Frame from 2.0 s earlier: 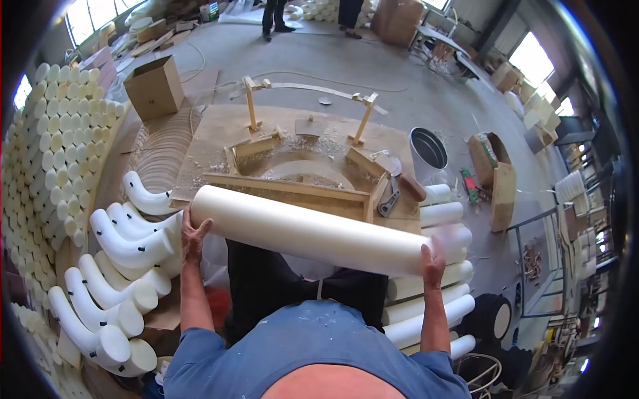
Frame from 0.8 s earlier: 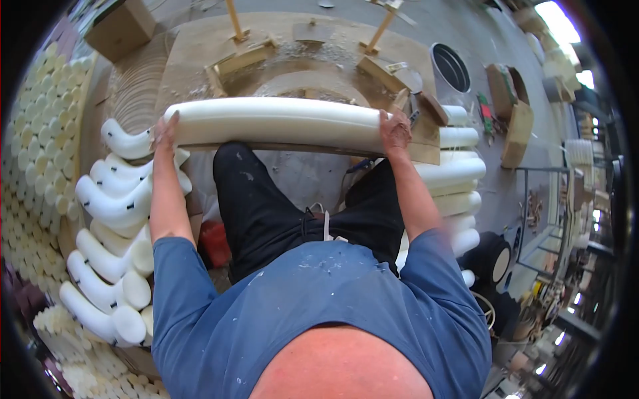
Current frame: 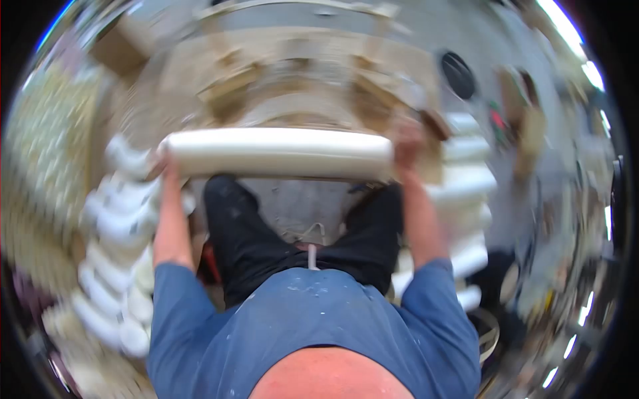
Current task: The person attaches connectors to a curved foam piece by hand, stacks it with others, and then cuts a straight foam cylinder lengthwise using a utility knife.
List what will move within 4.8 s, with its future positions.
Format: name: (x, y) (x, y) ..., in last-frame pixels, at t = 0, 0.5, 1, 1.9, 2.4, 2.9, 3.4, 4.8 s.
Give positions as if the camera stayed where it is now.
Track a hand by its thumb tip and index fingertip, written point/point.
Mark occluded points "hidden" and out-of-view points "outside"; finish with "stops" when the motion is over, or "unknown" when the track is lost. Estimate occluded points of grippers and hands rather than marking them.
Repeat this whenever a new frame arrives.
straight white foam cylinder: (278, 153) (268, 152) (247, 153) (217, 169) (216, 170) (220, 165) (250, 165) (222, 164)
grey utility knife: hidden hidden (384, 130) (176, 151) (175, 153) (160, 157) (153, 161) (154, 159)
left hand: (172, 145)/(159, 150) (155, 155)/(160, 155) (155, 160)/(165, 158) stops
right hand: (396, 129)/(396, 124) (404, 139)/(415, 143) (368, 125)/(367, 117) (184, 159)/(171, 146) (184, 161)/(170, 148) (165, 161)/(162, 152) (161, 167)/(147, 161) (155, 157)/(151, 160)

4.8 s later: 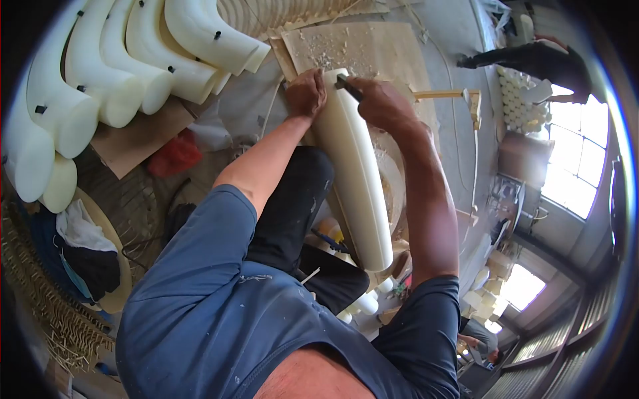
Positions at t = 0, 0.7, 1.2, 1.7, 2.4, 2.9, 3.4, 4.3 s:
straight white foam cylinder: (355, 170) (358, 171) (360, 173) (360, 177) (358, 183) stops
grey utility knife: (352, 90) (362, 115) (358, 130) (373, 149) (363, 153) (364, 162) (365, 170) (380, 199)
left hand: (320, 71)/(319, 77) (322, 68)/(320, 76) (322, 69)/(318, 76) (342, 77)/(324, 71) (357, 78)/(338, 61) (364, 107)/(360, 88) (364, 105)/(360, 86) (373, 134)/(369, 120)
right hand: (365, 100)/(346, 80) (376, 129)/(358, 104) (371, 149)/(355, 122) (383, 169)/(369, 137) (372, 173)/(362, 143) (374, 187)/(361, 157) (371, 189)/(363, 160) (388, 221)/(380, 192)

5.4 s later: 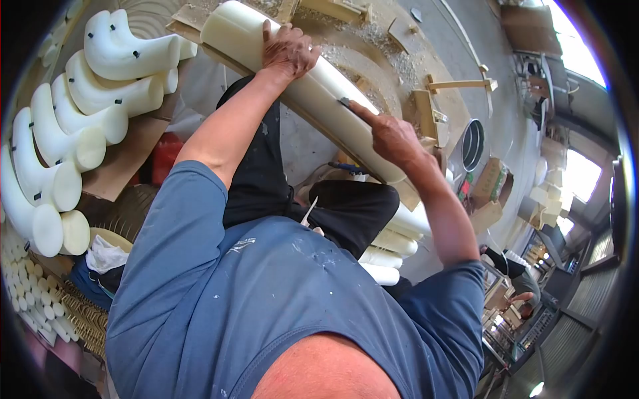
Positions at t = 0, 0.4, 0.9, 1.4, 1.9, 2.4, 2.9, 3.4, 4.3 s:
straight white foam cylinder: (313, 94) (325, 94) (327, 96) (326, 94) (308, 80) (311, 93) (308, 91) (314, 80) (325, 99)
grey utility knife: (353, 109) (346, 104) (354, 113) (358, 118) (365, 124) (371, 131) (374, 125) (372, 129) (386, 142)
left hand: (315, 45)/(305, 41) (334, 62)/(325, 50) (337, 66)/(326, 57) (335, 66)/(325, 57) (342, 87)/(341, 87) (300, 92)/(298, 67) (300, 84)/(297, 66) (358, 81)/(354, 68) (357, 85)/(347, 79)
right hand: (378, 129)/(350, 102) (363, 123)/(340, 100) (367, 132)/(346, 106) (373, 137)/(355, 114) (388, 148)/(369, 128) (377, 145)/(375, 121) (379, 138)/(384, 135) (374, 137)/(381, 137) (394, 154)/(396, 151)

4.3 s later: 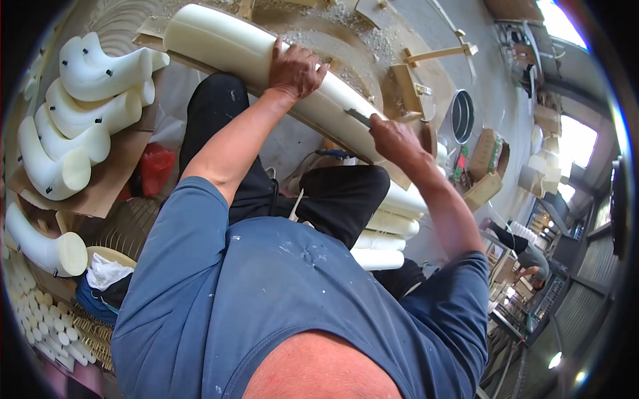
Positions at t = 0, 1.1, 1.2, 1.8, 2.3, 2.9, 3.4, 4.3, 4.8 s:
grey utility knife: (363, 120) (368, 129) (365, 127) (376, 136) (385, 142) (395, 150) (405, 155) (395, 151) (400, 155)
left hand: (324, 66)/(314, 61) (346, 87)/(337, 75) (347, 86)/(337, 75) (364, 103)/(353, 91) (368, 109)/(358, 92) (359, 137)/(373, 112) (361, 137)/(373, 111) (359, 139)/(372, 112) (331, 116)/(334, 86)
right hand: (374, 131)/(376, 128) (380, 140)/(380, 137) (378, 138)/(379, 134) (387, 146)/(386, 143) (393, 153)/(395, 150) (405, 159)/(404, 157) (414, 165)/(415, 163) (405, 160)/(401, 160) (411, 166)/(408, 163)

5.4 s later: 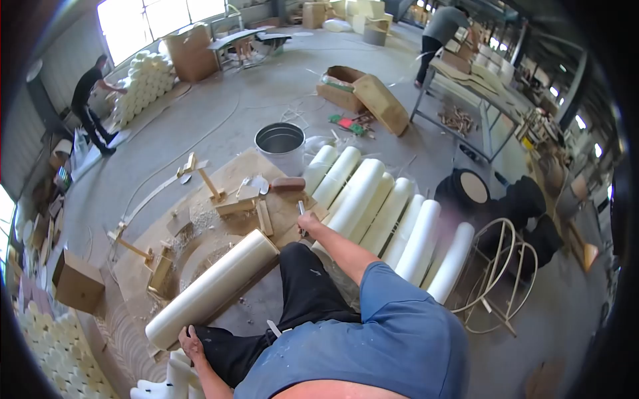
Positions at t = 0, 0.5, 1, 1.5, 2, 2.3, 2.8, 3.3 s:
grey utility knife: (302, 210) (286, 215) stops
left hand: (190, 326)/(183, 328) (186, 290)/(191, 279) unknown
right hand: (296, 218)/(296, 222) (277, 255)/(282, 253) (277, 252)/(281, 251) (278, 253)/(281, 251) (277, 253)/(280, 251) (277, 253)/(280, 252) (278, 255)/(280, 252) (262, 257)/(246, 234)

